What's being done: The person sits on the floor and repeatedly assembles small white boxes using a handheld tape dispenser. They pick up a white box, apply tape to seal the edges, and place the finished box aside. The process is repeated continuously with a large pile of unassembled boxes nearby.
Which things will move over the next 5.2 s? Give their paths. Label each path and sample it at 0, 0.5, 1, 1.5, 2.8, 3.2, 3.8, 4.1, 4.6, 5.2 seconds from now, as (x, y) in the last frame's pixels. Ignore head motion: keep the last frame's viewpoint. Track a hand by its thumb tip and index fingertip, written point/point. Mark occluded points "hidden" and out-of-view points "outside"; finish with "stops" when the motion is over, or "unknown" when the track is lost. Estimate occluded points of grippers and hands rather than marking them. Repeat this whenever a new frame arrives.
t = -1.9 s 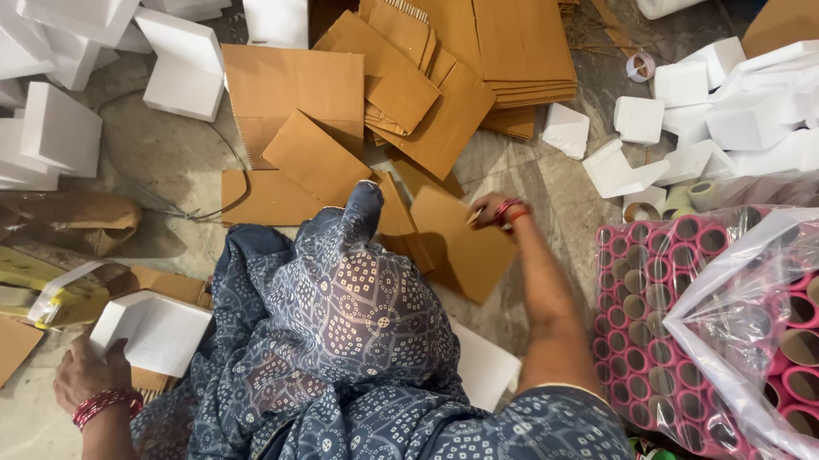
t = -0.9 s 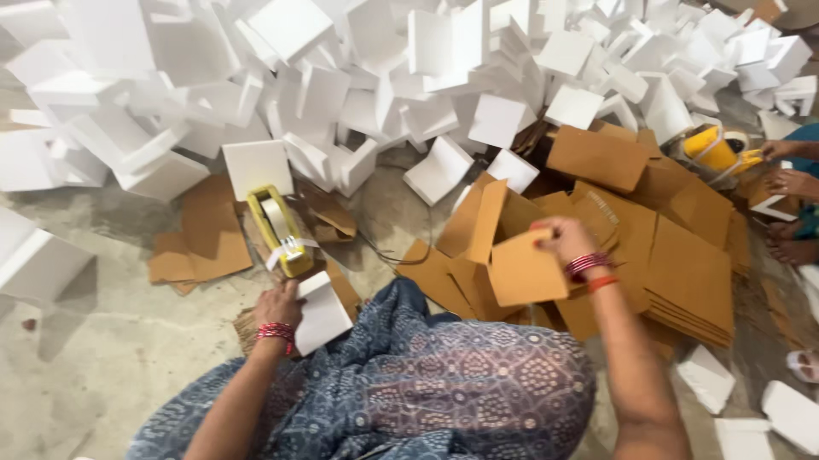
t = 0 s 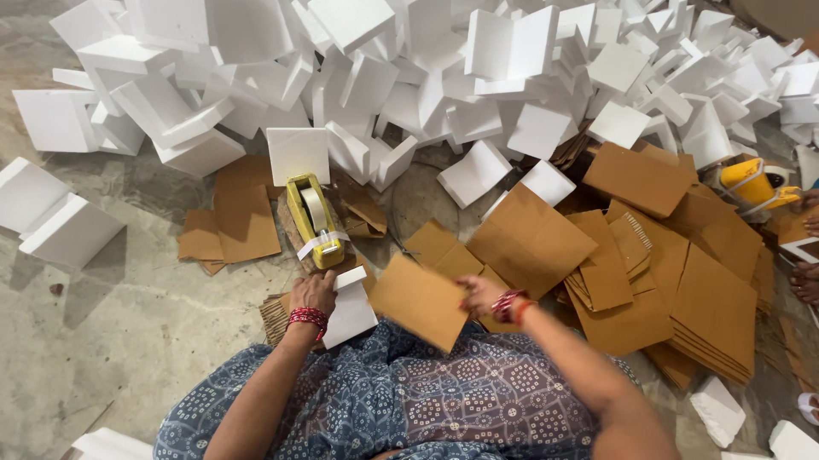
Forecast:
white foam corner piece: (348, 308) (345, 305) (346, 306) (342, 309) (338, 286) (350, 285) (345, 280) stops
brown cardboard liner sheet: (420, 302) (408, 316) (427, 297) (422, 257) (345, 315) stops
left hand: (335, 292)/(331, 280) (333, 289)/(330, 276) (334, 291)/(329, 278) (330, 293)/(325, 281) (315, 315)/(340, 274) (332, 288)/(331, 286) (324, 285)/(326, 279) (322, 286)/(326, 278) (330, 295)/(332, 279) (333, 293)/(332, 273)
right hand: (463, 304)/(460, 282) (414, 323)/(417, 281) (438, 296)/(439, 279) (438, 273)/(435, 257) (353, 316)/(359, 298) (346, 298)/(357, 282) (355, 282)/(357, 259) (351, 278)/(335, 270) (346, 286)/(338, 267) (334, 240)/(339, 243)

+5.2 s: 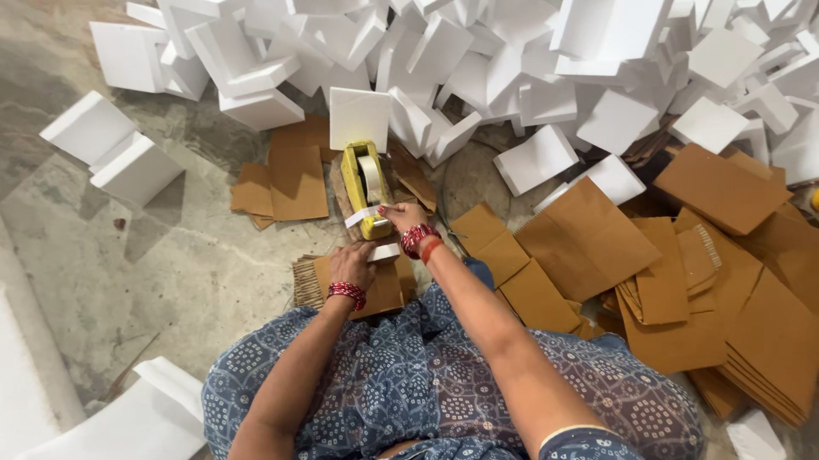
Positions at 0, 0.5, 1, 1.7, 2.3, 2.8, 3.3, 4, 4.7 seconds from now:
white foam corner piece: (383, 253) (384, 251) (384, 253) (387, 258) (389, 256) (385, 255) (393, 246) (392, 252) (400, 258)
brown cardboard liner sheet: (380, 286) (380, 285) (383, 287) (386, 287) (381, 288) (379, 291) (397, 284) (397, 288) (388, 293)
right hand: (379, 210)/(383, 213) (393, 275)/(396, 273) (398, 252)/(401, 246) (376, 235)/(379, 238) (399, 254)/(400, 235) (387, 267)/(394, 245) (401, 258)/(405, 241) (386, 206)/(391, 210) (388, 282)/(387, 285)

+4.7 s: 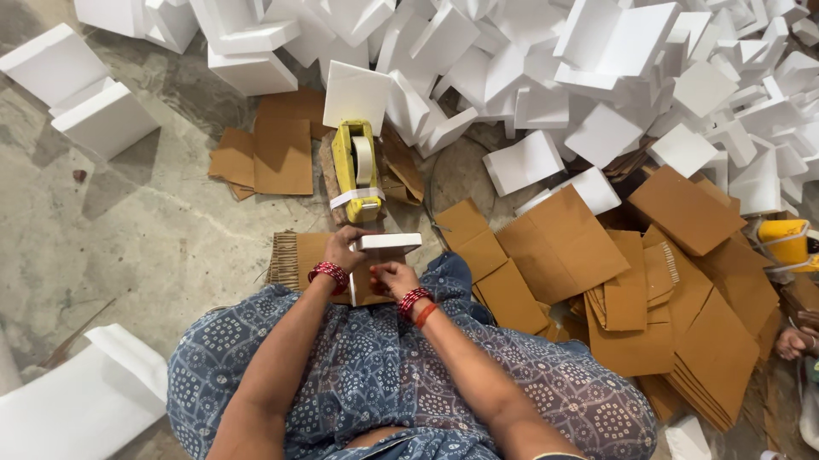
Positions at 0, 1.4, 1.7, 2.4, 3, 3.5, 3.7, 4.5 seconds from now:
white foam corner piece: (388, 243) (377, 248) (373, 247) (373, 257) (378, 218) (377, 172) (384, 182) (373, 241)
brown cardboard liner sheet: (372, 277) (387, 282) (383, 280) (386, 287) (403, 245) (375, 202) (381, 210) (364, 278)
left hand: (365, 252)/(371, 233) (372, 256)/(370, 241) (369, 255)/(358, 237) (366, 247)/(368, 239) (376, 232)/(366, 205) (344, 202)/(331, 185) (347, 210)/(333, 187) (359, 245)/(367, 231)
right hand: (373, 266)/(371, 270) (367, 216)/(369, 220) (383, 240)/(388, 239) (388, 261)/(385, 247) (408, 252)/(415, 254) (415, 287)/(421, 261) (452, 268)/(450, 266) (381, 241)/(378, 223)

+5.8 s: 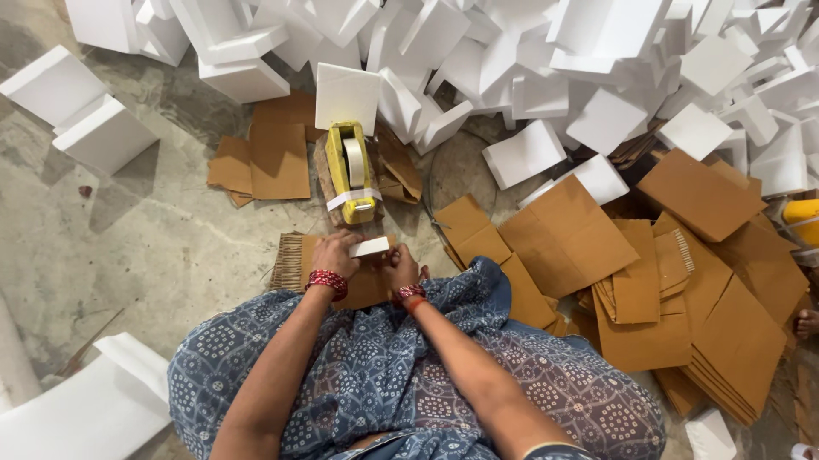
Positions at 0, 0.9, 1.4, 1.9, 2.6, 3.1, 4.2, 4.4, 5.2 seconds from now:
right hand: (380, 260)/(390, 254) (364, 213)/(365, 219) (372, 254)/(378, 247) (376, 268)/(375, 235) (381, 255)/(381, 236) (368, 194)/(375, 194) (365, 259)/(361, 253) (364, 258)/(361, 253) (357, 206)/(360, 212)

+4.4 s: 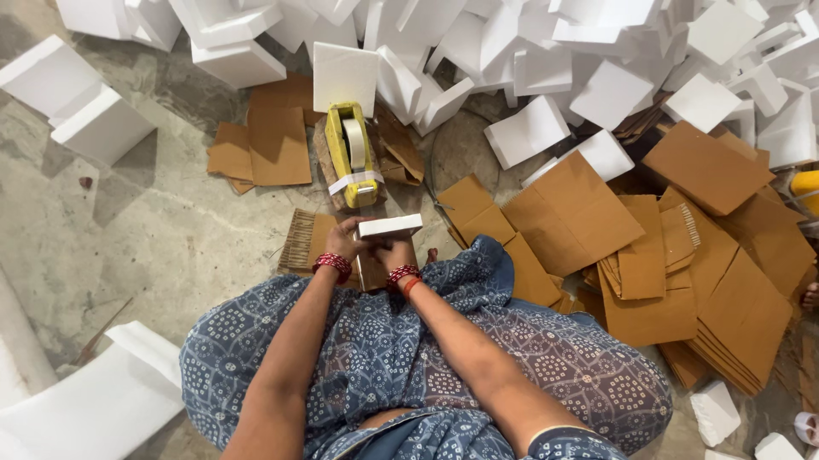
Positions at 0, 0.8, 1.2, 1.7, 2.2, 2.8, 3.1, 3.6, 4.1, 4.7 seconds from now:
white foam corner piece: (388, 227) (381, 232) (381, 232) (382, 239) (383, 237) (386, 228) (377, 226) (384, 226) (388, 231) (387, 254)
brown cardboard liner sheet: (375, 263) (393, 266) (392, 265) (392, 270) (392, 268) (377, 253) (373, 259) (375, 249) (388, 251) (379, 271)
left hand: (375, 242)/(371, 222) (377, 247)/(373, 231) (380, 245)/(367, 230) (385, 252)/(376, 230) (372, 245)/(368, 238) (357, 239)/(356, 218) (357, 238)/(355, 218) (360, 238)/(358, 215) (358, 241)/(360, 216) (358, 263)/(363, 241)
right hand: (374, 248)/(370, 243) (365, 197)/(367, 202) (372, 218)/(380, 221) (376, 227)/(382, 226) (390, 247)/(389, 226) (367, 180)/(372, 182) (366, 192)/(372, 200) (381, 260)/(383, 254) (357, 248)/(365, 246) (364, 204)/(364, 208)

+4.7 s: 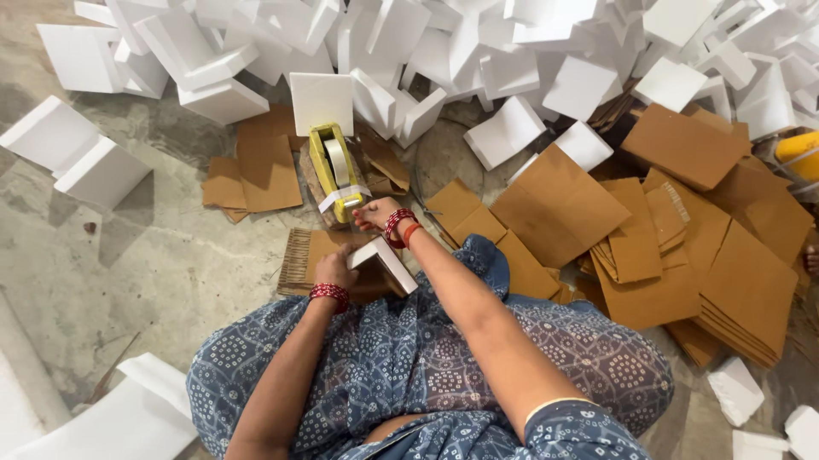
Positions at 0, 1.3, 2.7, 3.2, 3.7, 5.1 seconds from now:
white foam corner piece: (383, 259) (389, 280) (391, 272) hidden hidden hidden
brown cardboard liner sheet: (376, 277) (381, 261) (397, 313) hidden hidden hidden
white foam corner piece: (420, 115) (420, 115) (420, 115) (420, 115) (423, 120) (419, 243)
left hand: (355, 271)/(358, 249) (385, 294)/(395, 283) (341, 271)/(350, 276) (328, 254)/(321, 247) (334, 274)/(309, 252) (329, 258)/(308, 251)
right hand: (354, 214)/(355, 217) (390, 254)/(402, 224) (425, 288)/(413, 248) (563, 17)/outside (428, 129)/(416, 117) (383, 237)/(397, 219)

